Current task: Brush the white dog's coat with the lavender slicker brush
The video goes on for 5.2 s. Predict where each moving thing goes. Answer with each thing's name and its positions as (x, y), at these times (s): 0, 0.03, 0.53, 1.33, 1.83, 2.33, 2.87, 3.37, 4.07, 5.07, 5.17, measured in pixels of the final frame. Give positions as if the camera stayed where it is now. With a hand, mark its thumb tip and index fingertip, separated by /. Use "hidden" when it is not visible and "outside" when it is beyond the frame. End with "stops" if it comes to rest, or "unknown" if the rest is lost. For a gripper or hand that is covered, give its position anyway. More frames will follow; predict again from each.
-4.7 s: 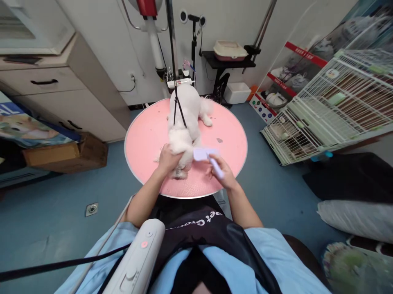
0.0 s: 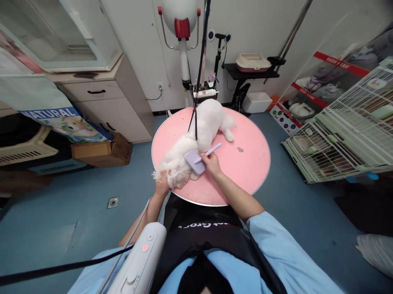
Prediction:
lavender slicker brush: (198, 160) (201, 157) (203, 168) (209, 149) (202, 152) (203, 162) (202, 173) (221, 167) (210, 167) (217, 175) (216, 181)
left hand: (166, 169)/(169, 174) (165, 169)/(168, 174) (167, 172)/(171, 174) (188, 152)/(184, 156) (187, 159)/(188, 153) (186, 171)/(186, 171) (181, 173)/(179, 178) unknown
right hand: (202, 154)/(205, 154) (203, 154)/(205, 154) (207, 162)/(209, 163) (215, 144)/(215, 146) (207, 142)/(209, 142) (213, 148)/(214, 150) (214, 160)/(215, 161) (221, 164)/(222, 165) (224, 156)/(225, 159) (218, 167)/(219, 168) (220, 174)/(222, 175)

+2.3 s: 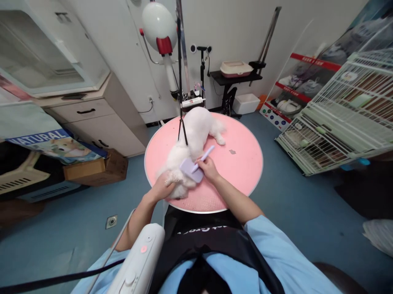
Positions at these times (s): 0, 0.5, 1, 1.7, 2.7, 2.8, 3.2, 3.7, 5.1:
lavender slicker brush: (194, 168) (194, 180) (212, 171) (203, 172) (210, 180) (210, 186) (215, 179) (204, 163) (196, 163)
left hand: (177, 180)/(178, 180) (173, 183)/(172, 188) unknown
right hand: (202, 154)/(204, 155) (204, 165)/(206, 166) (212, 168)/(214, 169) (215, 160)/(216, 162) (210, 171)/(212, 172) (213, 178)/(215, 179) (221, 172)/(223, 171) (202, 160)/(204, 161) (197, 158)/(198, 159)

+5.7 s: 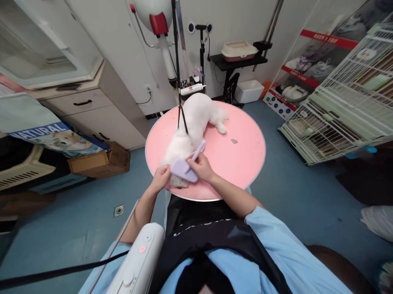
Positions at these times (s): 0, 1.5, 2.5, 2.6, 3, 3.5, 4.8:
lavender slicker brush: (187, 168) (211, 167) (227, 171) (210, 170) (217, 159) (205, 171) (226, 165)
left hand: (174, 167)/(170, 176) (196, 182)/(195, 181) (197, 160)/(200, 157) (197, 160)/(202, 158) (196, 163)/(202, 160) (195, 165)/(199, 162) (193, 166)/(196, 161)
right hand: (192, 152)/(195, 153) (212, 157)/(214, 158) (225, 166)/(228, 162) (223, 160)/(225, 158) (218, 158)/(220, 155) (220, 156)/(222, 156) (228, 161)/(230, 161)

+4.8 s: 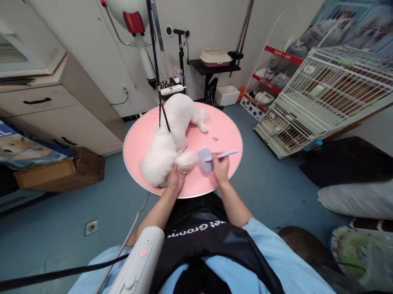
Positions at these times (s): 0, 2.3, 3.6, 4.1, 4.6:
lavender slicker brush: (208, 159) (185, 164) (207, 156) (212, 158) (193, 163)
right hand: (210, 156)/(212, 155) (191, 149)/(193, 149) (209, 151)/(210, 150) (210, 152)/(211, 152) (206, 154)/(206, 155)

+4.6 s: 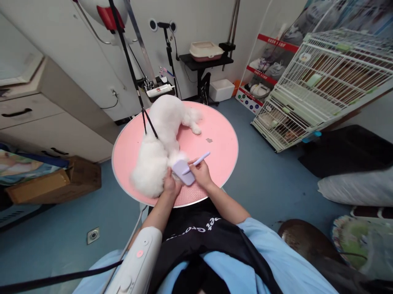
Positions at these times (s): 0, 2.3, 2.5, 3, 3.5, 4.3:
lavender slicker brush: (185, 171) (162, 151) (156, 164) (157, 148) (164, 134) (166, 143)
right hand: (198, 160)/(199, 160) (164, 144)/(167, 143) (161, 144)/(165, 142) (157, 134)/(160, 132) (160, 138)/(164, 136) (162, 142)/(165, 139)

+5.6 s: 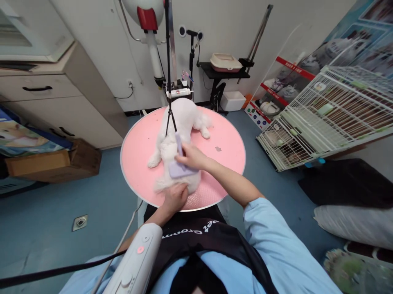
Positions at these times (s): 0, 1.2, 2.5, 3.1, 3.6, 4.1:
lavender slicker brush: (181, 167) (187, 163) (202, 174) (206, 171) (229, 159) (222, 158)
white dog: (178, 140) (182, 137) (183, 137) (184, 138) stops
left hand: (182, 189)/(187, 188) (201, 176)/(199, 172) (193, 173)/(194, 176) (197, 174)/(197, 172) unknown
right hand: (183, 142)/(185, 141) (184, 144)/(185, 138) (205, 155)/(210, 155) (211, 154)/(215, 154) (232, 152)/(234, 152) (223, 151)/(225, 150)

